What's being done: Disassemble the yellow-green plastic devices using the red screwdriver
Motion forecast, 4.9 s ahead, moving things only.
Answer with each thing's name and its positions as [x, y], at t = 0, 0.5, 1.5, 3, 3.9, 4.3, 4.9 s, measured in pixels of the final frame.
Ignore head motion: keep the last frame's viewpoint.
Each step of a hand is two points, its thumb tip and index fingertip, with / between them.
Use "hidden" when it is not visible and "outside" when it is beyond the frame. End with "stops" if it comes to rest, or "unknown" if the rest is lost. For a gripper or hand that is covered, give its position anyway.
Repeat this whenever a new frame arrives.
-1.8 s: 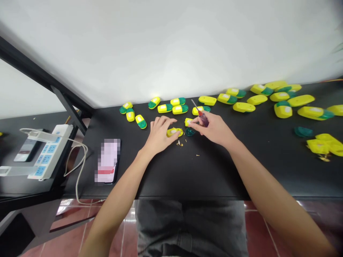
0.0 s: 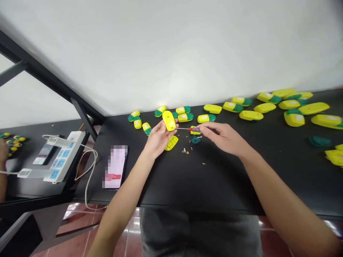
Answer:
red-handled screwdriver: [195, 130] [208, 125] [203, 132] [205, 133] [205, 133] [205, 133] [211, 129]
yellow cover with white label: [168, 119] [183, 133] [184, 135] [184, 137] [184, 137] [185, 137] [187, 133]
yellow plastic device body: [170, 124] [188, 134] [191, 134] [191, 135] [191, 136] [192, 135] [194, 132]
left hand: [168, 118]/[175, 119] [187, 138]/[186, 125] [189, 140]/[188, 129] [189, 142]/[189, 130] [190, 142]/[188, 131] [189, 142]/[190, 130] [187, 140]/[186, 125]
right hand: [198, 128]/[194, 133] [192, 131]/[199, 131] [189, 138]/[200, 135] [189, 140]/[197, 136] [188, 141]/[196, 137] [189, 140]/[197, 137] [193, 136]/[204, 134]

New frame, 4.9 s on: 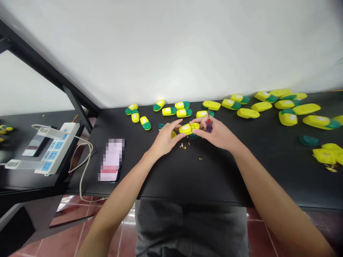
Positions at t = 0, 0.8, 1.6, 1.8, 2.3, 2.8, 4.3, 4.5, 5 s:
yellow cover with white label: [185, 128] [186, 129] [187, 132] [184, 135] [182, 135] stops
left hand: [185, 135]/[184, 120] [187, 136]/[184, 124] [191, 139]/[188, 125] [190, 139]/[190, 127] [188, 138]/[189, 125] [186, 137]/[188, 123] [187, 137]/[188, 125] stops
right hand: [191, 131]/[202, 130] [190, 134]/[207, 133] [189, 134]/[207, 134] [187, 136]/[204, 135] [187, 138]/[206, 134] unknown

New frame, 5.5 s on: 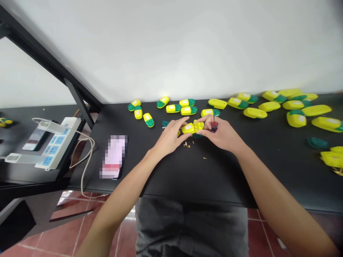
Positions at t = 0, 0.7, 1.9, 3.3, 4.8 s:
left hand: [190, 135]/[191, 119] [191, 135]/[191, 121] [193, 133]/[191, 117] [192, 134]/[191, 121] [193, 135]/[191, 127]

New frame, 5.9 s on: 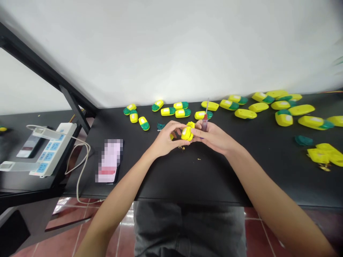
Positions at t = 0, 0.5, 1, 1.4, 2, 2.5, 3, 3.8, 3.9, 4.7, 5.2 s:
red-handled screwdriver: [205, 121] [205, 121] [213, 118] [212, 118] [209, 120] [210, 119] [211, 118] [210, 122] [212, 121] [206, 122] [200, 127]
yellow cover with white label: [185, 133] [185, 134] [182, 128] [170, 123] [171, 124] [173, 124] [170, 124] [174, 122] stops
yellow plastic device body: [190, 134] [190, 135] [195, 128] [194, 130] [193, 131] [194, 132] [192, 132] [189, 132] [189, 129] [183, 130] [182, 137]
left hand: [190, 144]/[188, 129] [192, 145]/[191, 131] [187, 135]/[184, 121] [172, 121]/[174, 117] [167, 123]/[173, 117] [172, 126]/[178, 119] [169, 125]/[172, 116] [183, 131]/[185, 125] [184, 131]/[185, 126] [176, 129]/[180, 124] [176, 133]/[178, 135]
right hand: [190, 130]/[201, 132] [189, 135]/[200, 131] [198, 129]/[209, 127] [194, 131]/[207, 129] [191, 135]/[206, 130] [193, 129]/[205, 130] [193, 129]/[207, 130] [191, 127]/[207, 129] [191, 127]/[207, 129] [188, 129]/[203, 131] [185, 133]/[201, 132]

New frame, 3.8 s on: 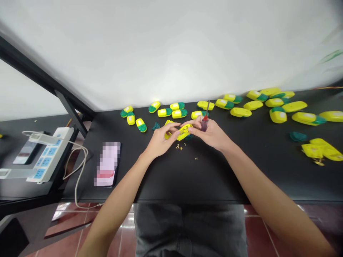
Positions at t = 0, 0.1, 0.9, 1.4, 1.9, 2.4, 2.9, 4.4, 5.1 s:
red-handled screwdriver: [205, 121] [207, 121] [202, 122] [196, 127] [211, 117] [207, 119] [200, 123] [194, 130] [194, 130]
yellow plastic device body: [184, 132] [184, 129] [179, 131] [178, 137] [177, 142] stops
left hand: [180, 132]/[182, 126] [180, 132]/[182, 126] [173, 130]/[177, 124] [173, 134]/[175, 135] [180, 134]/[179, 133] [183, 131]/[181, 131] [182, 131]/[181, 132] [176, 130]/[178, 129] [177, 130]/[178, 130]
right hand: [186, 128]/[202, 129] [187, 127]/[203, 129] [185, 129]/[200, 131] [182, 133]/[198, 132] [188, 128]/[205, 126] [184, 133]/[201, 130] [180, 134]/[197, 133] [193, 130]/[194, 137] [193, 132]/[194, 138]

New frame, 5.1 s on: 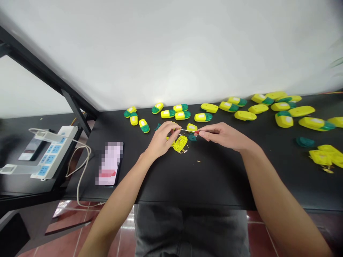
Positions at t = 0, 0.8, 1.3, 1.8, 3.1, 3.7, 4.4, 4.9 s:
left hand: [180, 132]/[182, 131] [171, 131]/[172, 135] [172, 129]/[172, 133] [174, 131]/[175, 134] stops
right hand: [197, 134]/[197, 140] [194, 134]/[190, 137] [193, 132]/[192, 134] [194, 135]/[195, 135] [194, 134]/[191, 133] stops

